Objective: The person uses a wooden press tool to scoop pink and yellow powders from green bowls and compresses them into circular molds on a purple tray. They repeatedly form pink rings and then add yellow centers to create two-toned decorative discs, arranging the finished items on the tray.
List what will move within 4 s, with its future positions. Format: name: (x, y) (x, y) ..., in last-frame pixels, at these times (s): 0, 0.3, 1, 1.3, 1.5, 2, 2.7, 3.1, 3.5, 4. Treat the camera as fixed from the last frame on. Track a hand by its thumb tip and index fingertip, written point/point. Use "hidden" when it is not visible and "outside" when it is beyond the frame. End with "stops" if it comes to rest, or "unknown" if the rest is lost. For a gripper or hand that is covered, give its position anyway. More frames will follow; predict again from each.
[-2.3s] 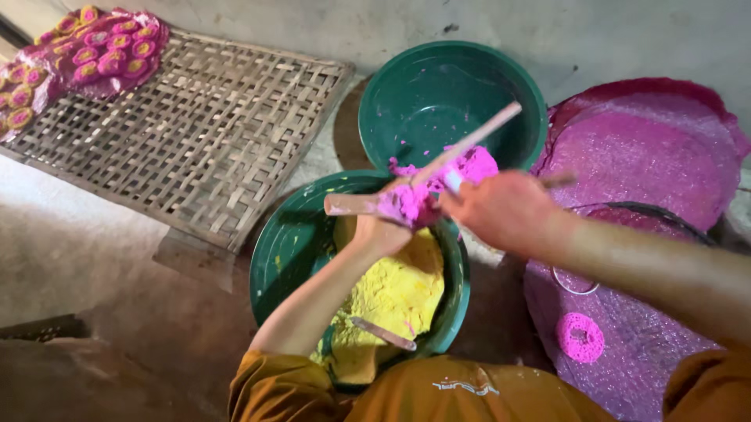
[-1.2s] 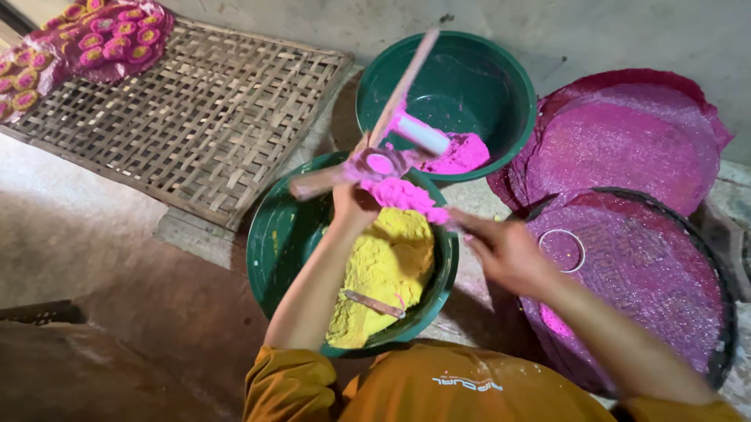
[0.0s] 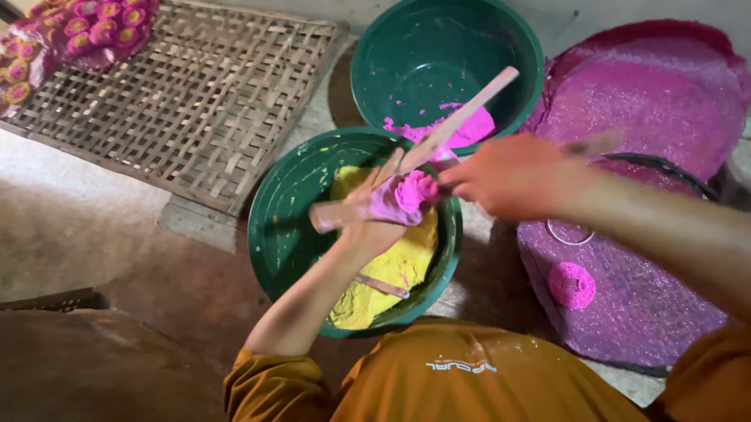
wooden dough press with brass nozzle: (405, 182) (371, 201) (377, 202) (349, 190) (332, 170) (348, 135) (414, 160) (521, 230) (572, 301) outside
wooden spatula with pink dough: (522, 166) (544, 219) (512, 200) (520, 217) (413, 172) (426, 176) (516, 134) stops
left hand: (415, 207)/(403, 163) (396, 232)/(379, 192) (393, 226)/(378, 183) (367, 215)/(346, 176) (360, 194)/(334, 159) (374, 158)/(358, 130) (404, 220)/(423, 200) (494, 268)/(499, 234) (557, 321)/(575, 297) (532, 202)/(521, 185)
right hand: (480, 203)/(461, 193) (498, 234)/(472, 210) (454, 231)/(441, 215) (464, 227)/(455, 214) (425, 197)/(405, 153) (432, 190)/(419, 162) (449, 145)/(449, 99) (602, 247)/(606, 187) (615, 355)/(666, 269) outside/(721, 376)

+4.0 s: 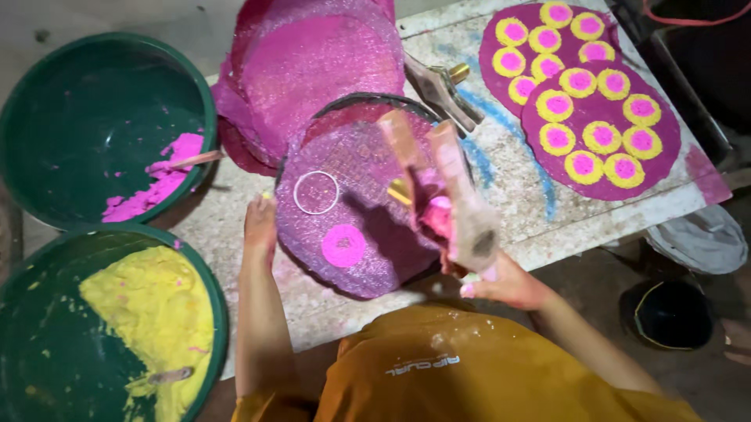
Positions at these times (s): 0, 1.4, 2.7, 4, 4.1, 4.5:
wooden dough press with brass nozzle: (448, 211) (446, 229) (370, 225) (495, 214) (504, 212) (498, 204)
white ring mold: (316, 192) (351, 252) (346, 250) (322, 252) (315, 242) (271, 244)
left hand: (277, 200)/(263, 190) (370, 253)/(333, 208) (280, 208)/(289, 200) (373, 281)/(344, 217) (366, 268)/(330, 208) (295, 254)/(294, 220)
right hand: (464, 294)/(445, 254) (471, 293)/(449, 267) (411, 229)/(438, 262) (541, 246)/(491, 239) (554, 242)/(504, 244) (543, 238)/(484, 228)

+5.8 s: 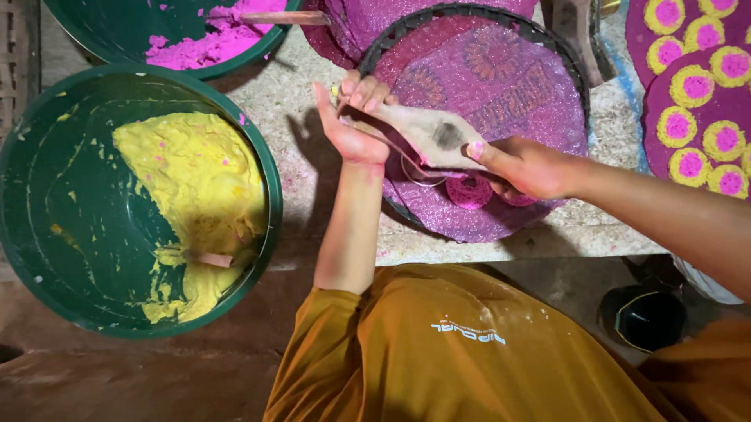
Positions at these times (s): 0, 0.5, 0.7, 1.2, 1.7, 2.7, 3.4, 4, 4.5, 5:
wooden dough press with brass nozzle: (434, 138) (441, 126) (433, 128) (448, 112) (510, 87) (356, 373) (115, 82) (69, 17) (58, 8) (69, 80)
wooden spatula with pink dough: (276, 18) (276, 18) (276, 18) (276, 18) (276, 18) (276, 18) (276, 18) (243, 24) (213, 73) (193, 31)
white ring mold: (426, 162) (426, 162) (426, 162) (426, 162) (430, 164) (424, 83) stops
left hand: (315, 85)/(346, 98) (334, 67)/(360, 83) (321, 69)/(349, 86) (347, 62)/(372, 68) (435, 191)/(414, 121) (341, 347)/(345, 324) (147, 140)/(164, 132) (114, 38)/(74, 15) (106, 36)/(65, 11) (78, 72)/(36, 30)
right hand: (475, 149)/(494, 188) (476, 141)/(476, 135) (472, 147)/(467, 150) (481, 129)/(490, 122) (556, 156)/(514, 139) (411, 404)/(414, 333) outside (255, 22)/(251, 30) (217, 82)/(191, 74) (211, 27)/(188, 18)

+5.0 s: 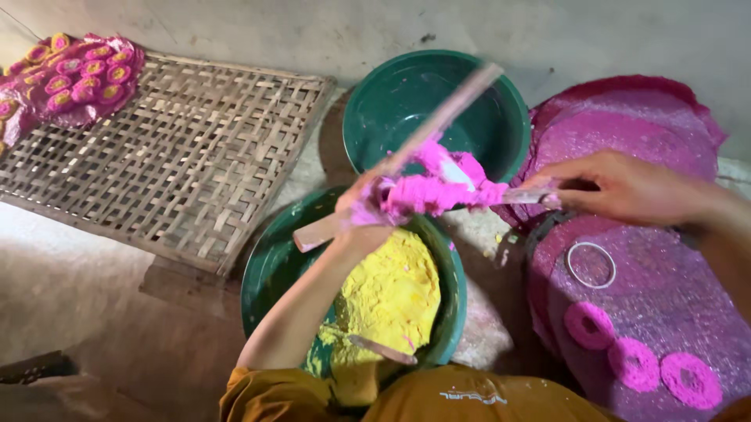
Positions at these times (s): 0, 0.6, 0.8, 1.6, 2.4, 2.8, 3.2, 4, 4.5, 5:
wooden dough press with brass nozzle: (387, 188) (425, 247) (461, 248) (468, 249) (464, 211) (471, 231) (491, 246) (534, 273) (665, 418) (677, 358)
wooden spatula with pink dough: (510, 196) (635, 275) (602, 292) outside (527, 289) (608, 279) (621, 262) (479, 182) stops
left hand: (400, 186)/(387, 156) (445, 255)/(428, 212) (471, 273)/(460, 230) (484, 268)/(475, 254) (477, 244)/(449, 196) (457, 282)/(460, 259) (472, 297)/(486, 264) (506, 329)/(515, 292) outside/(662, 392) (611, 340)/(620, 307)
right hand: (541, 203)/(513, 188) (620, 297)/(578, 273) (542, 301)/(529, 287) (697, 334)/(652, 293) (549, 318)/(532, 286) (626, 295)/(606, 263) (639, 286)/(629, 253) (600, 226)/(570, 155) outside outside/(675, 388)

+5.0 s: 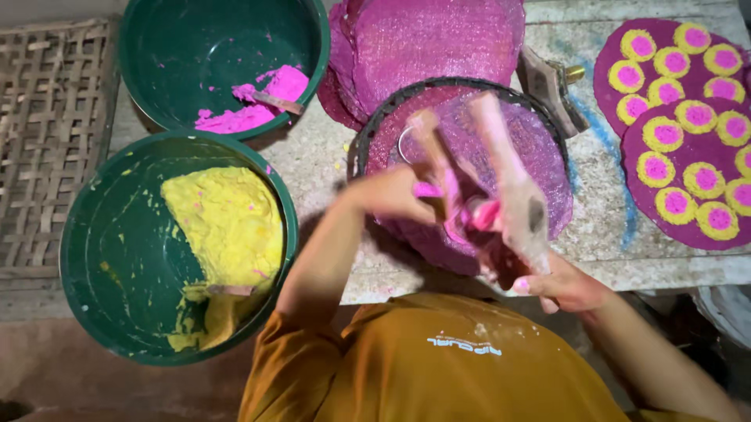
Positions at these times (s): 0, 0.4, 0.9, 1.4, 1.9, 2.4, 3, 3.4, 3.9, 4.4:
wooden dough press with brass nozzle: (487, 211) (576, 200) (557, 192) (542, 202) (463, 199) (435, 185) (425, 176) (474, 180) (573, 190) (603, 199)
white ring mold: (415, 145) (415, 145) (407, 189) (416, 200) (405, 201) (405, 201) (405, 201) (405, 201) (414, 199) (399, 174)
left hand: (433, 215)/(444, 181) (398, 178)/(354, 145) (406, 223)/(405, 211) (419, 225)/(416, 201) (360, 147)/(382, 135) (346, 142)/(355, 140) (334, 125)/(349, 127) (384, 138)/(408, 124) (422, 235)/(414, 166) (372, 175)/(368, 144)
right hand: (521, 286)/(494, 238) (560, 268)/(544, 236) (555, 264)/(542, 222) (541, 269)/(524, 234) (514, 208)/(497, 253) (477, 197)/(478, 237) (459, 197)/(475, 227) (519, 194)/(534, 227) (627, 227)/(554, 217) (653, 242)/(578, 214)

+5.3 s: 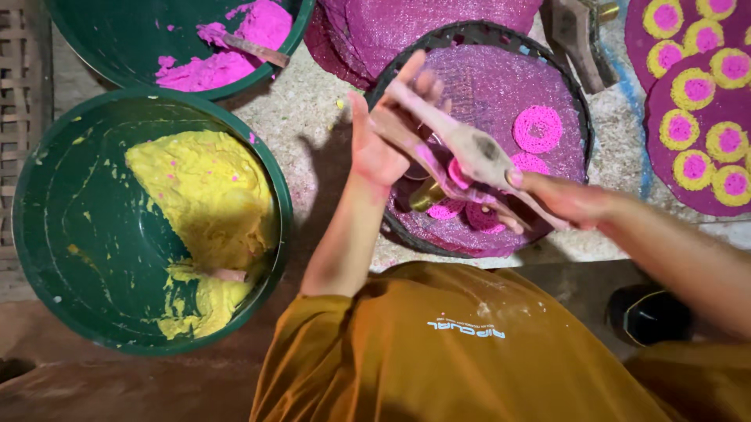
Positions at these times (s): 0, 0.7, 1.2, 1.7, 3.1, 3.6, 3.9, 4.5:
wooden dough press with brass nozzle: (467, 162) (454, 130) (421, 131) (426, 112) (617, 160) (490, 320) (427, 374) (144, 140)
white ring mold: (415, 159) (415, 159) (415, 159) (415, 159) (439, 124) (447, 89) stops
left hand: (346, 99)/(409, 77) (352, 86)/(375, 101) (317, 83)/(344, 99) (330, 67)/(362, 60) (436, 154)/(426, 75) (509, 332)/(540, 302) (399, 355)/(403, 344) (152, 218)/(200, 175)
right hand: (511, 171)/(500, 209) (487, 146)/(494, 160) (456, 149)/(458, 155) (457, 136)/(460, 121) (627, 211)/(581, 201) (553, 314)/(582, 259) (506, 410)/(496, 376) outside

